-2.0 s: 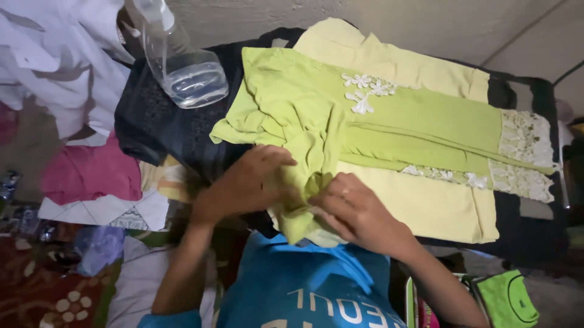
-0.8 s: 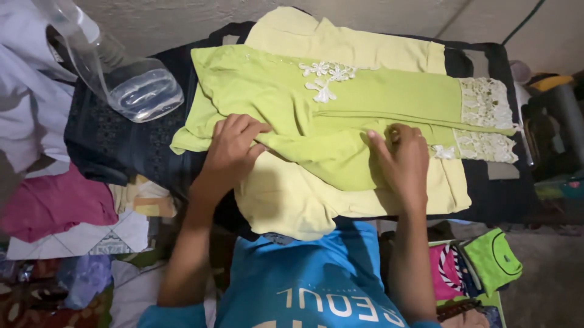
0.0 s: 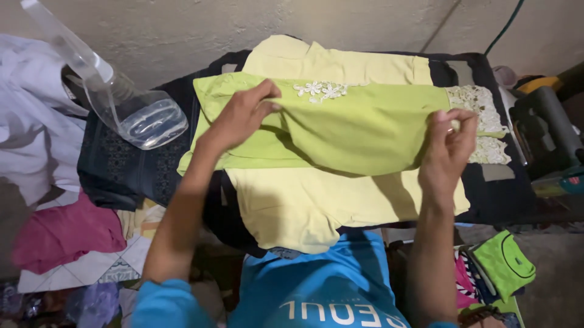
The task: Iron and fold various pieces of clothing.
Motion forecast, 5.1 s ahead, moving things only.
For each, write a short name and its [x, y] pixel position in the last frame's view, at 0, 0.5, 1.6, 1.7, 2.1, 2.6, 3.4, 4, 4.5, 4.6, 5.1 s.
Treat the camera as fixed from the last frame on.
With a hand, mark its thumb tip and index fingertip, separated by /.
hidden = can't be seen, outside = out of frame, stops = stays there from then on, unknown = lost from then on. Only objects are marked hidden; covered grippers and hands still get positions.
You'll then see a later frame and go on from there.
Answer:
lime green blouse with white lace: [342, 126] [344, 126] [344, 126] [347, 126] [340, 127] [335, 132] [327, 124] [305, 124] [302, 123] stops
clothes iron: [543, 132] [543, 132] [543, 132] [543, 132] [543, 132] [543, 132] [543, 132] [543, 132] [532, 128] [531, 129] [525, 116]
left hand: [278, 103]/[274, 97] [275, 89]/[264, 82] [341, 155]/[331, 94] [363, 163]/[356, 105] [441, 174]/[439, 120] [472, 171]/[478, 121] [415, 95]/[423, 86] [360, 116]/[343, 79] [367, 138]/[356, 103] [367, 137]/[353, 100] [361, 127]/[347, 95]
right hand: [439, 111]/[442, 116] [411, 106]/[422, 93] [456, 134]/[489, 119] [479, 138]/[509, 132] [480, 134]/[501, 142] [502, 124]/[514, 128] [474, 101]/[435, 82] [389, 115]/[401, 92] [528, 111]/[564, 107] [530, 108]/[559, 109] [521, 87]/[567, 92]

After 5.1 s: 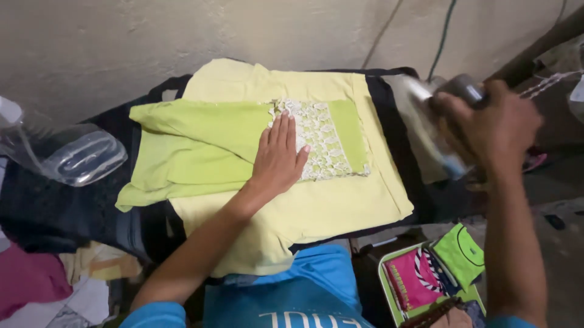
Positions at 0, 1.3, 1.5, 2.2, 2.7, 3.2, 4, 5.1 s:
lime green blouse with white lace: [245, 146] [243, 139] [242, 138] [245, 141] [249, 140] [246, 138] [343, 142] [278, 153]
clothes iron: [449, 123] [355, 139] [355, 117] [372, 133] [416, 120] [427, 121] stops
left hand: [306, 147]/[289, 117] [309, 146]/[296, 115] [309, 146]/[297, 115] [310, 145]/[296, 116] [309, 146]/[295, 117] [308, 144]/[293, 115] [291, 129]/[290, 115] [245, 161]/[225, 132]
right hand: [439, 99]/[477, 100] [346, 120]/[383, 125] [347, 92]/[381, 97] [365, 104]/[398, 110] [406, 93]/[440, 94] [340, 124]/[361, 122] [421, 92]/[430, 77] [329, 131]/[355, 101]

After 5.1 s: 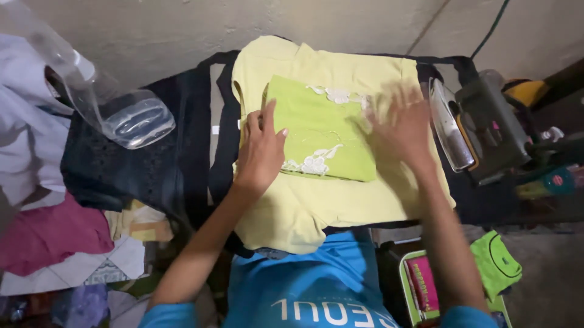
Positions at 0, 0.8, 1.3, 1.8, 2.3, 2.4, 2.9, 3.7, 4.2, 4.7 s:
lime green blouse with white lace: [321, 129] [306, 131] [305, 140] [301, 118] [316, 120] [318, 117] [318, 118] [332, 147] [325, 168] [324, 134]
clothes iron: [476, 126] [353, 127] [306, 93] [346, 142] [357, 117] [374, 110] [417, 109] [419, 110] [341, 125] [325, 173]
left hand: [287, 133]/[271, 102] [288, 156]/[256, 126] [287, 154]/[256, 127] [284, 152]/[256, 124] [309, 169]/[312, 129] [309, 167]/[329, 127] [331, 152]/[352, 130] [307, 129]/[314, 130] [286, 186]/[271, 146] [285, 179]/[242, 129]
right hand: [374, 114]/[406, 86] [350, 114]/[382, 99] [285, 71]/[321, 57] [337, 136]/[374, 130] [349, 104]/[389, 99] [359, 90]/[396, 89] [407, 86]/[446, 86] [410, 87]/[447, 89] [325, 110]/[362, 107] [309, 171]/[344, 159]

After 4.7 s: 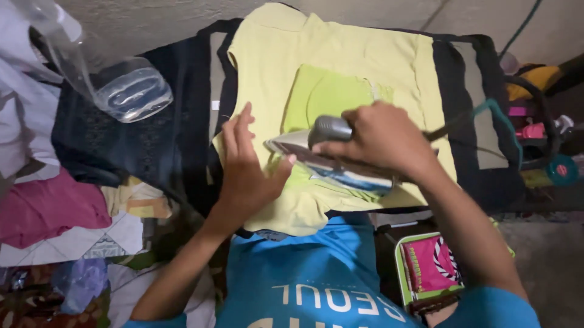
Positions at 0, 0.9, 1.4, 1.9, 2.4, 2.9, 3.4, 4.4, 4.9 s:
lime green blouse with white lace: [336, 114] [343, 131] [342, 135] [347, 138] [517, 236] outside outside outside outside
clothes iron: [336, 155] [403, 93] [457, 112] stops
left hand: [293, 160]/[250, 106] [343, 152]/[318, 110] [345, 155]/[318, 112] [345, 161]/[318, 116] [427, 233]/[480, 184] outside/[482, 314] outside/[447, 322] [412, 321]/[433, 305] [441, 253]/[466, 237]
right hand: [319, 153]/[355, 141] [392, 71]/[432, 76] [345, 90]/[354, 66] [352, 115]/[337, 100] [534, 257]/[536, 216] outside outside outside [467, 242]/[479, 237]

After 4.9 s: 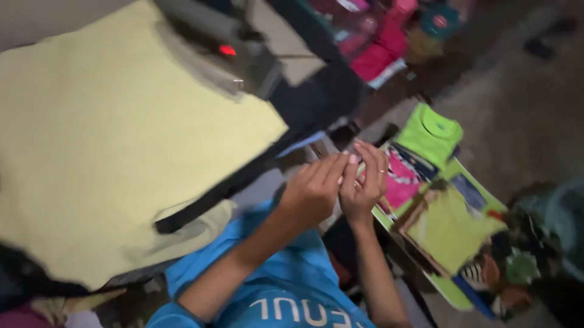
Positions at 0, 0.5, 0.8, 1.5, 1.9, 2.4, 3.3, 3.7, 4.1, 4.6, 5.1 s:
clothes iron: [217, 47] [216, 59] [174, 122] [149, 55] [114, 131] outside [168, 16] [208, 96] [185, 159] [77, 218] [254, 70]
left hand: [335, 184]/[343, 156] [120, 205]/[76, 187] [104, 168]/[58, 142] [69, 140]/[1, 132] [67, 177]/[8, 162] [64, 202]/[7, 190] [119, 125]/[73, 92] [115, 123]/[71, 94] [59, 244]/[0, 249] [0, 262]/outside [156, 188]/[117, 159]
right hand: [353, 158]/[357, 147] [179, 33]/outside [134, 113]/[181, 84] [109, 26]/[149, 7] [78, 121]/[121, 88] outside outside [198, 90]/[229, 54] [187, 156]/[210, 116] [84, 220]/[105, 172] [244, 66]/[287, 39]

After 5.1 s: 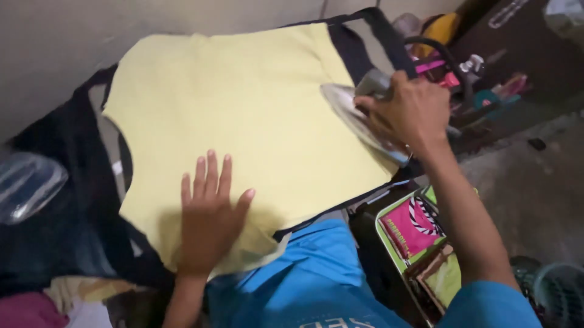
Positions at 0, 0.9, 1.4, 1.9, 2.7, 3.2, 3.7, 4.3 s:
clothes iron: [372, 114] [431, 60] [410, 72] stops
pale yellow top: [246, 132] [246, 132] [246, 132] [228, 137] [241, 83] [235, 91] [237, 100] [248, 100]
left hand: [253, 192]/[227, 157] [236, 218]/[224, 194] [214, 277]/[225, 261] [227, 268]/[224, 263] [103, 101]/[119, 119] [108, 147]/[109, 159] [159, 168]/[136, 160] [163, 100]/[125, 78]
right hand: [355, 106]/[399, 95] [399, 78]/[436, 48] [336, 190]/[327, 162] [349, 179]/[329, 163] [347, 64]/[345, 64] [338, 77]/[345, 68] [263, 122]/[271, 95] [238, 39]/[246, 15]

